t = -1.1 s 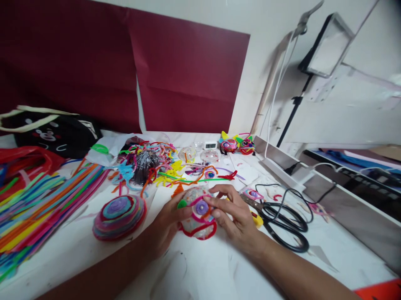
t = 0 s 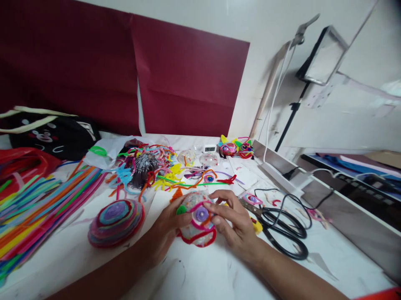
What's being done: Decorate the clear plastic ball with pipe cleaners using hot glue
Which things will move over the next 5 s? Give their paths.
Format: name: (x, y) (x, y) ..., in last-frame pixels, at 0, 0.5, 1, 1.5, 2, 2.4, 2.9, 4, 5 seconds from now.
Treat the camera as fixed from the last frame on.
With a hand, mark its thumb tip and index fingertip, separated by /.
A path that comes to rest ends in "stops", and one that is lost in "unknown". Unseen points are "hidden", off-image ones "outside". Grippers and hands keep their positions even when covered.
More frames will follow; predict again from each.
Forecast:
left hand: (194, 214)/(201, 194) (196, 215)/(202, 195) (195, 213)/(201, 194) (195, 213)/(204, 198) (196, 213)/(203, 194) (196, 217)/(200, 194) (197, 221)/(198, 192) (198, 223)/(194, 190) (201, 227)/(196, 193)
right hand: (215, 220)/(204, 206) (215, 220)/(205, 207) (215, 219)/(205, 207) (216, 220)/(206, 204) (217, 219)/(206, 203) (216, 218)/(207, 204) (217, 216)/(209, 206) (216, 215)/(211, 208) (215, 217)/(215, 211)

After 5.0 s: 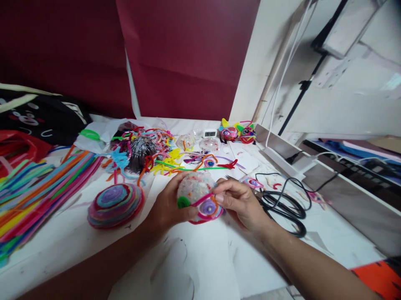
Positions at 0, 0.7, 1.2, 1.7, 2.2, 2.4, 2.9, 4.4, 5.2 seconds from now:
right hand: (216, 199)/(216, 194) (217, 199)/(214, 180) (217, 198)/(215, 192) stops

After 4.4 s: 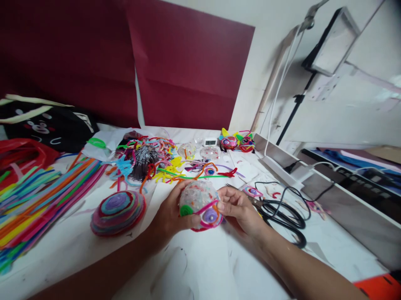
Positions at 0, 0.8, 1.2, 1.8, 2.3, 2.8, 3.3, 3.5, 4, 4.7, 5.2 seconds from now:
left hand: (203, 218)/(196, 184) (201, 218)/(194, 184) (201, 217)/(194, 183) (203, 215)/(195, 183) (201, 215)/(197, 184) (202, 210)/(195, 180) (201, 207)/(192, 178) (202, 205)/(193, 177) (201, 206)/(196, 181) (195, 209)/(187, 203) (197, 206)/(188, 199)

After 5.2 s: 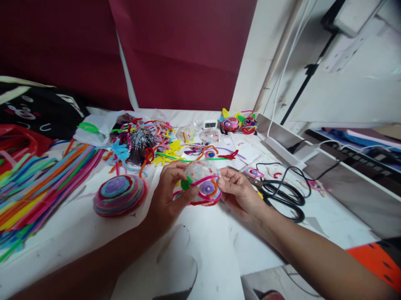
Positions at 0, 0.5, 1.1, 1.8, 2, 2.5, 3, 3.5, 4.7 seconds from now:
yellow hot glue gun: (260, 195) (260, 195) (260, 195) (260, 195) (260, 195) (260, 195) (260, 195) hidden (238, 183)
left hand: (196, 188)/(186, 181) (199, 181)/(186, 165) (200, 183)/(199, 169) (198, 183)/(201, 172) (197, 183)/(202, 173) (196, 182)/(202, 173) (193, 182)/(198, 170) (190, 183)/(197, 168) (197, 191)/(195, 165)
right hand: (218, 182)/(219, 176) (220, 182)/(222, 177) (219, 183)/(221, 178) (221, 183)/(219, 176) (222, 183)/(221, 176) (227, 176)/(222, 176) (228, 176)/(218, 178) (228, 176)/(216, 179) (246, 192)/(246, 193)

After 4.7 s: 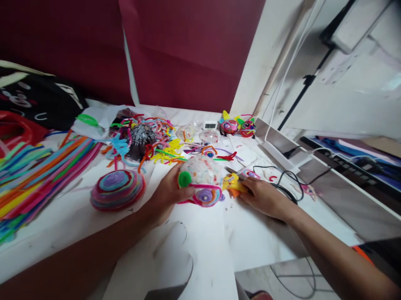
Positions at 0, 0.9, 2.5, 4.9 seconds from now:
yellow hot glue gun: (235, 184) (263, 156) (259, 174) hidden
right hand: (243, 193)/(243, 193) (276, 170)/(271, 161) (255, 198)/(260, 183) unknown

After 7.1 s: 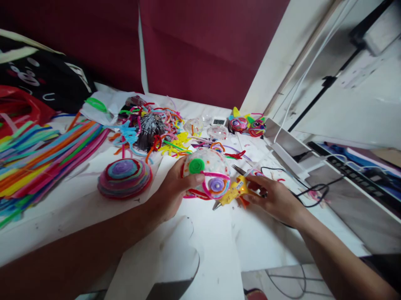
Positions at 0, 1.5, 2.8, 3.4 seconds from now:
yellow hot glue gun: (237, 190) (260, 200) stops
left hand: (207, 175)/(205, 156) (209, 180)/(193, 152) (211, 182)/(195, 156) (211, 179)/(198, 156)
right hand: (244, 196)/(243, 183) (211, 174)/(217, 164) (212, 177)/(216, 166) (213, 177)/(218, 164)

